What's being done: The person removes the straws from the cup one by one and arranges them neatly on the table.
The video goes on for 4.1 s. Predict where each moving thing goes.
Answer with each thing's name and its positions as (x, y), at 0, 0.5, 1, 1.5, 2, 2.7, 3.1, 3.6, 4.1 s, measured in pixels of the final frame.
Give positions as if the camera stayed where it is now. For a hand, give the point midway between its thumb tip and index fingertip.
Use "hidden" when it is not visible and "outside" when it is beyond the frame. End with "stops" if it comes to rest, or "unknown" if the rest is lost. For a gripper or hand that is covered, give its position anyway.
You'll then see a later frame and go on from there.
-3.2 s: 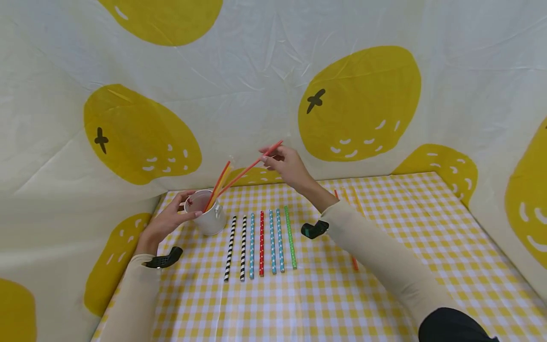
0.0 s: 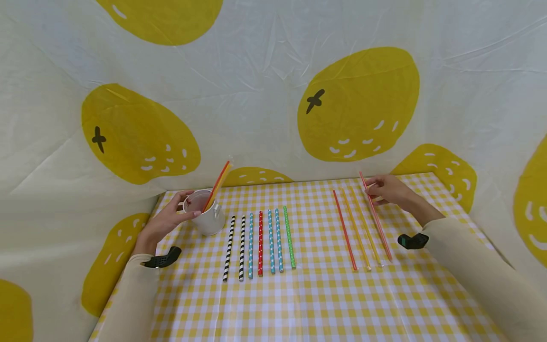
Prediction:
right hand: (372, 187) (372, 199) (371, 200) (370, 200) (371, 201) (372, 202) (369, 192) (344, 178) (315, 170)

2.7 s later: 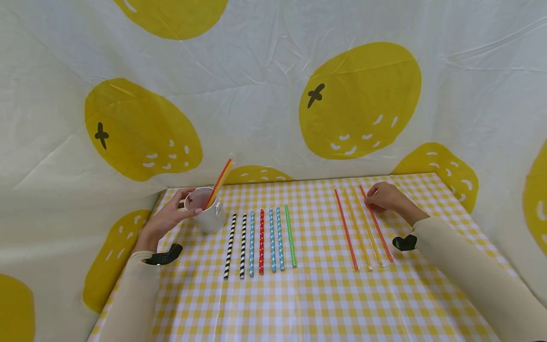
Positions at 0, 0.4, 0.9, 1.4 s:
right hand: (373, 201) (371, 191) (346, 177) (316, 168)

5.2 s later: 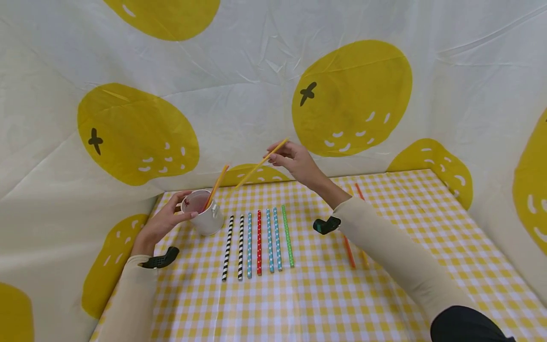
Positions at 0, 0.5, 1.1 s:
yellow wrapped straw: (261, 163) (280, 173) (314, 185)
right hand: (274, 154) (290, 154) (315, 156)

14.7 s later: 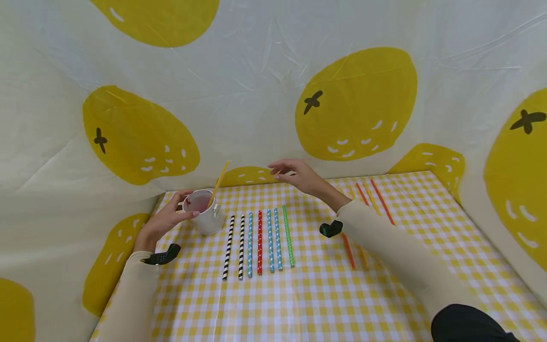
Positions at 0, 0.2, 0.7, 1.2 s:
right hand: (276, 173) (266, 175) (241, 182) (228, 187)

